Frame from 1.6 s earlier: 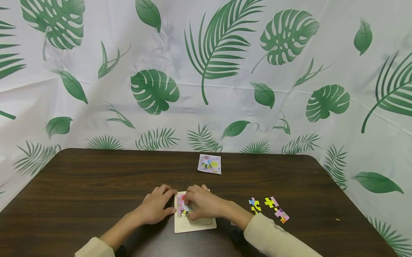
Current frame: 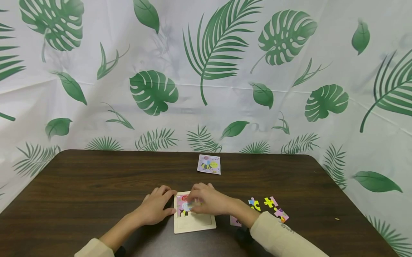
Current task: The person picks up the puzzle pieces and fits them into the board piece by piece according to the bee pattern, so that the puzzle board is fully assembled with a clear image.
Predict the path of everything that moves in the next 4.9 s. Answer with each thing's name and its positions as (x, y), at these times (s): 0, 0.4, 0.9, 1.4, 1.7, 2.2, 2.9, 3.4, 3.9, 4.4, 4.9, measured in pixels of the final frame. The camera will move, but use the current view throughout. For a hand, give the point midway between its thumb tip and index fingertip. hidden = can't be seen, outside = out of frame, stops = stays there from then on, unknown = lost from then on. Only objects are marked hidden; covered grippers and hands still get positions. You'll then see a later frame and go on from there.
blue, yellow and black puzzle piece: (254, 205) (254, 205) (254, 205) (254, 205) (254, 205) (255, 206) (253, 202) (238, 199) (217, 203) (199, 209) (195, 210)
right hand: (192, 208) (206, 202) (235, 198) (256, 203) (258, 206) (258, 207) (257, 204) (243, 200) (222, 204) (205, 211) (200, 211)

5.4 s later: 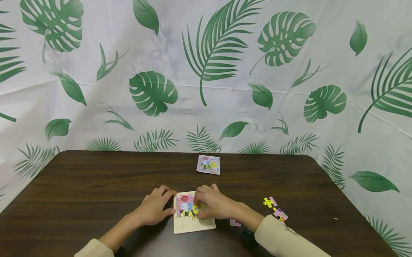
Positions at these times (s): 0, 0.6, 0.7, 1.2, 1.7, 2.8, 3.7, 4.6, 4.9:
right hand: (198, 212) (197, 211) (197, 211) (196, 210) (196, 210) (198, 209) (240, 197) (274, 202) (274, 202)

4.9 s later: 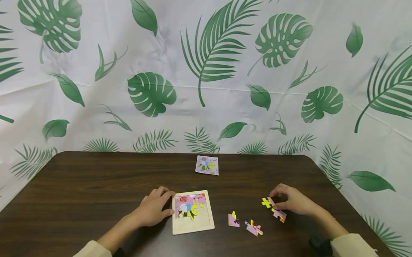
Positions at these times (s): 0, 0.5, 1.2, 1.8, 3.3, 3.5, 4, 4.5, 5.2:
yellow bee face puzzle piece with pink edge: (268, 202) (268, 202) (267, 201) (257, 196) (201, 209) stops
right hand: (273, 202) (272, 202) (272, 201) (262, 197) (208, 209) (207, 210) (207, 210) stops

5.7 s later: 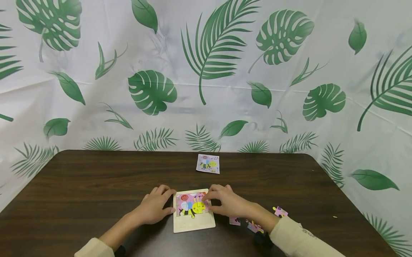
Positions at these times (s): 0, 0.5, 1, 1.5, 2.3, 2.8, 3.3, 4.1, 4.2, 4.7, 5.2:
pink corner puzzle piece with bee tail: (234, 221) (234, 221) (234, 221) (234, 221) (234, 221) (234, 221) (233, 217) (233, 217) (233, 216) (227, 211) (207, 214)
right hand: (207, 206) (207, 208) (205, 208) (207, 209) (234, 210) (239, 220) (239, 220) (239, 220) (239, 219) (233, 214) (213, 215)

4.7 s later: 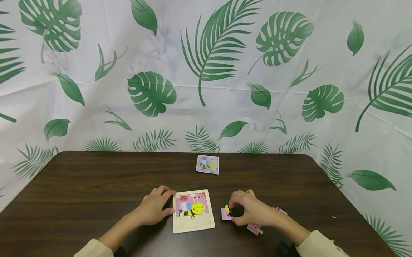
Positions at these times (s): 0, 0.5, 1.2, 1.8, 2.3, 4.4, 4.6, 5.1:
pink corner puzzle piece with bee tail: (227, 213) (207, 215) (185, 220) stops
right hand: (232, 215) (213, 216) (192, 222) (190, 223) (188, 221) stops

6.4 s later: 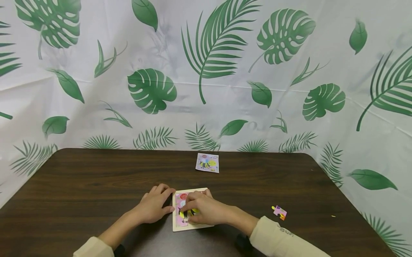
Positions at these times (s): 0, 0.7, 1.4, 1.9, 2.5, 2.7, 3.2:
right hand: (186, 217) (186, 218) (196, 213) (228, 210) (257, 225) stops

